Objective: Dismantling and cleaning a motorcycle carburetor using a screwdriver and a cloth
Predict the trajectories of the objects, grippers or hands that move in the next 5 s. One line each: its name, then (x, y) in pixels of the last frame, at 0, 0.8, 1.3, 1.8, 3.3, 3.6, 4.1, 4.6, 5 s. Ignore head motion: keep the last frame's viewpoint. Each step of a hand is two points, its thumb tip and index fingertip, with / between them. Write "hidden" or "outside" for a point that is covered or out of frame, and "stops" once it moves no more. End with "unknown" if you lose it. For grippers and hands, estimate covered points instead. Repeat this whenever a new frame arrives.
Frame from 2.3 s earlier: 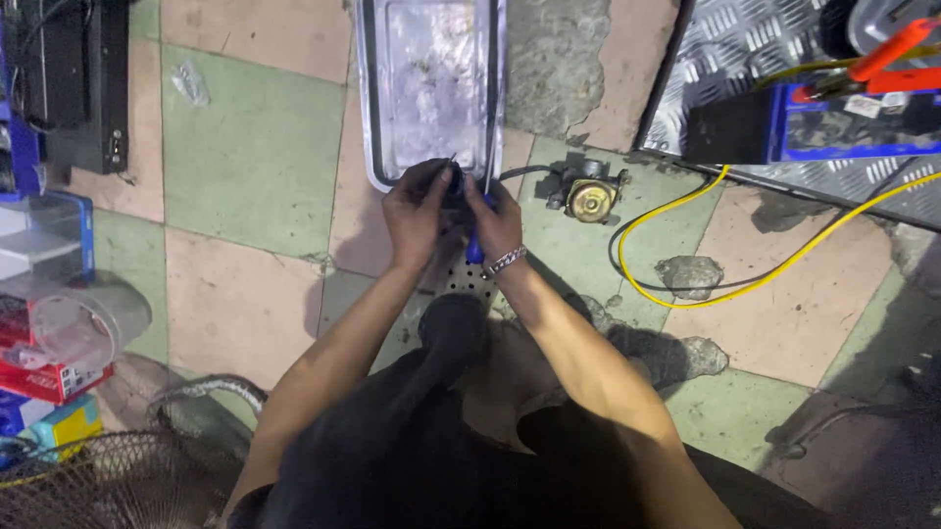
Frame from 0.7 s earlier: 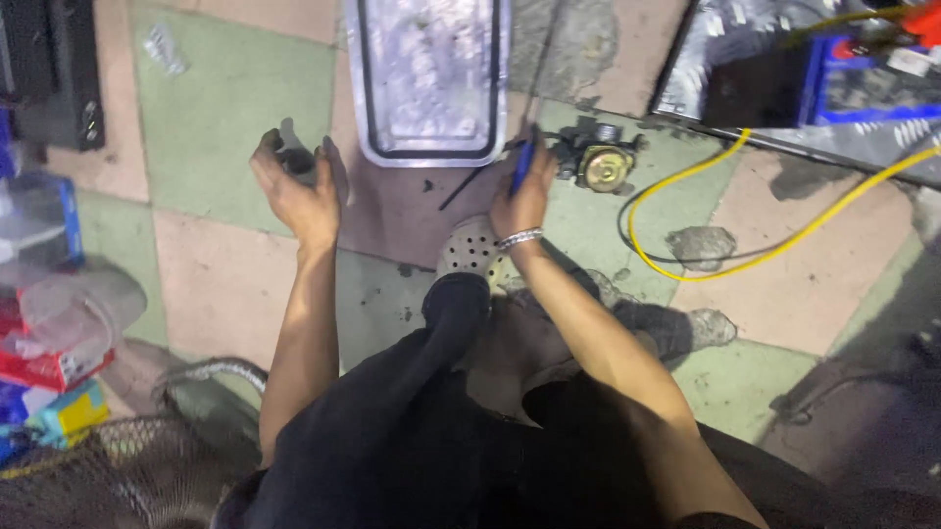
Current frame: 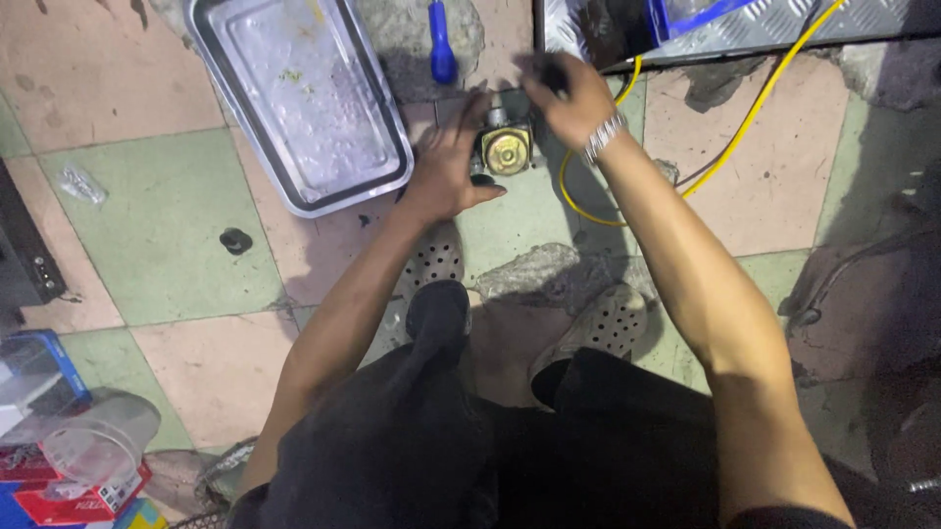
metal carburetor with brass cap and hose: (504, 147) (238, 109) (260, 98) (229, 104) (240, 100) (230, 102) (225, 95) stops
left hand: (504, 196)/(481, 99) (204, 119)/(215, 119) (236, 119)/(256, 91) (182, 115)/(259, 91) (277, 126)/(214, 81) (255, 121)/(191, 92) (248, 111)/(196, 74) (225, 118)/(192, 89) (238, 114)/(190, 70)
right hand: (519, 81)/(531, 62) (404, 182)/(411, 163) (411, 184)/(416, 169) (409, 188)/(416, 175) (295, 159)/(315, 85) (388, 117)/(398, 79) (388, 128)/(391, 106) (387, 132)/(387, 110) (388, 136)/(388, 117)

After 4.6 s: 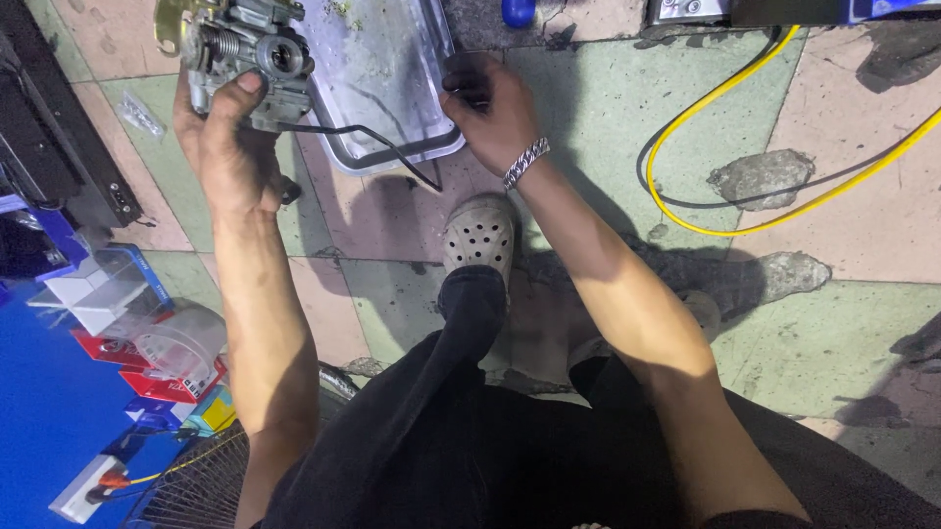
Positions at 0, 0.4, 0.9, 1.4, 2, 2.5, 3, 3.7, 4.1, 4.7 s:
metal carburetor with brass cap and hose: (246, 62) (245, 61) (296, 61) (416, 140) (653, 125) (648, 124) (661, 126) (642, 124) (629, 126) (635, 129)
left hand: (253, 87)/(219, 45) (266, 83)/(212, 25) (318, 75)/(247, 46) (414, 146)/(375, 143) (567, 153)/(563, 119) (579, 140)/(588, 102) (592, 120)/(597, 93) (605, 137)/(603, 100) (583, 145)/(586, 95) (571, 127)/(578, 81)
right hand: (442, 97)/(444, 69) (444, 101)/(446, 76) (434, 111)/(433, 87) (442, 104)/(458, 90) (605, 165)/(686, 89) (619, 159)/(684, 103) (623, 166)/(708, 89) (602, 172)/(680, 98) (592, 177)/(683, 91) (603, 180)/(722, 86)

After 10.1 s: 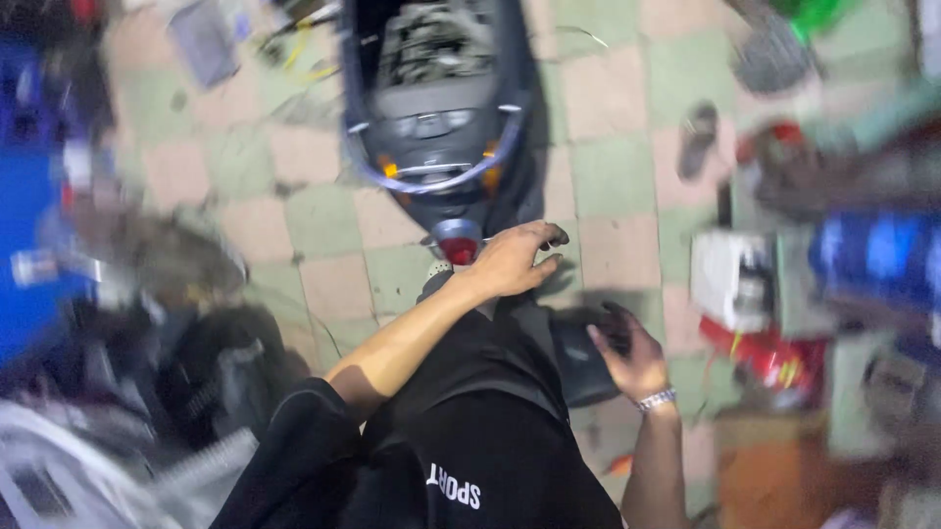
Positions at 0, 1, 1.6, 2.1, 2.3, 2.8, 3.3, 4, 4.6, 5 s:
left hand: (555, 262)/(559, 241) (254, 401)/(245, 392) (246, 338)/(246, 326) (251, 329)/(253, 316) (241, 325)/(243, 312) (114, 179)/(130, 183) outside outside outside outside
right hand: (586, 330)/(604, 308) (271, 402)/(267, 370) (311, 342)/(311, 309) (288, 338)/(296, 304) (264, 321)/(272, 291) (137, 162)/(165, 147) outside outside outside outside

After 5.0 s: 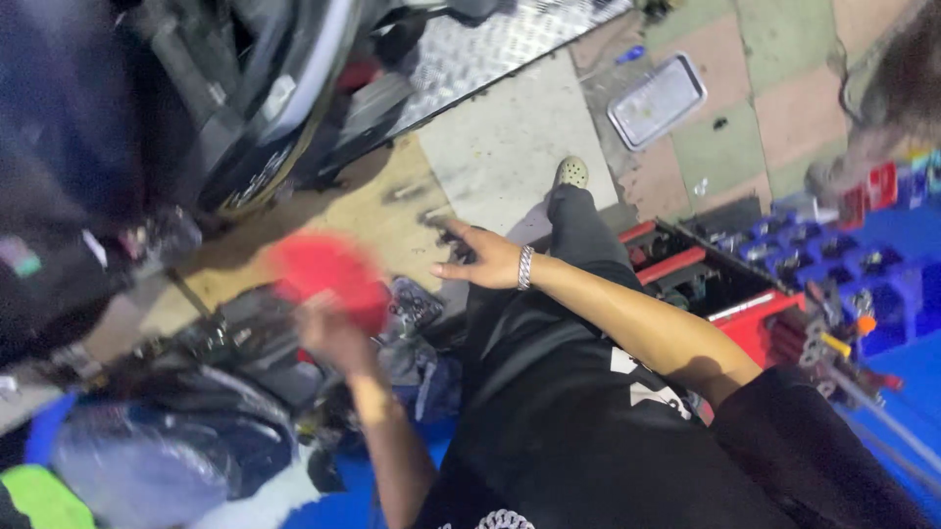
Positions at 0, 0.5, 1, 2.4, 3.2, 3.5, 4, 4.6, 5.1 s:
red cloth: (329, 282) (723, 172) outside (660, 82) (671, 90) (657, 56) (630, 98) (668, 35) (628, 85)
left hand: (305, 346)/(288, 340) (724, 156)/(699, 153) outside (683, 108)/(678, 121) (670, 117)/(664, 123) stops
right hand: (422, 273)/(430, 225) (735, 151)/(740, 132) outside (661, 75)/(645, 86) (686, 79)/(680, 95) (673, 52)/(662, 68) (645, 108)/(634, 125) (685, 45)/(672, 52) (641, 91)/(621, 110)

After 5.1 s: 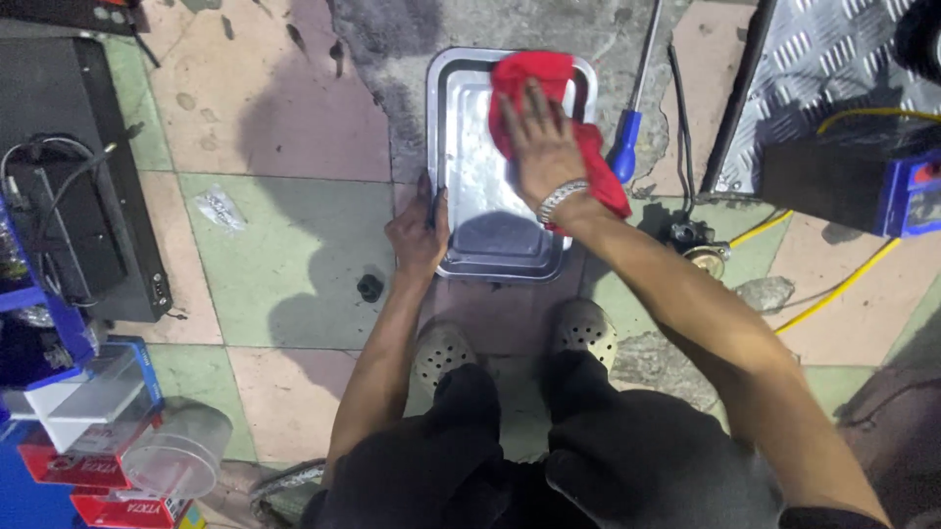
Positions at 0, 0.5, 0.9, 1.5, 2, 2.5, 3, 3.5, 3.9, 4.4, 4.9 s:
rectangular metal tray: (507, 165) (507, 158) (503, 184) (515, 188) (496, 190) (510, 194) (530, 203) (699, 287) (530, 177) (569, 192) (569, 192)
red cloth: (551, 129) (540, 222) (513, 220) (566, 247) (596, 181) (550, 205) (521, 285) (582, 318) (601, 330) (616, 366) (622, 368)
left hand: (445, 195)/(426, 175) (415, 201)/(416, 182) (417, 199)/(421, 183) (436, 193)/(422, 173) (435, 194)/(420, 172) (434, 197)/(429, 179) (446, 193)/(433, 186) (549, 282)/(570, 266) (454, 136)/(431, 117) (419, 198)/(400, 183) (537, 293)/(547, 267)
right hand: (517, 158)/(502, 92) (511, 253)/(487, 246) (466, 241)/(446, 207) (503, 272)/(497, 264) (521, 170)/(523, 118) (521, 226)/(515, 187) (464, 323)/(457, 296) (525, 334)/(526, 319) (540, 363)/(537, 340) (571, 372)/(573, 340) (615, 174)/(619, 132)

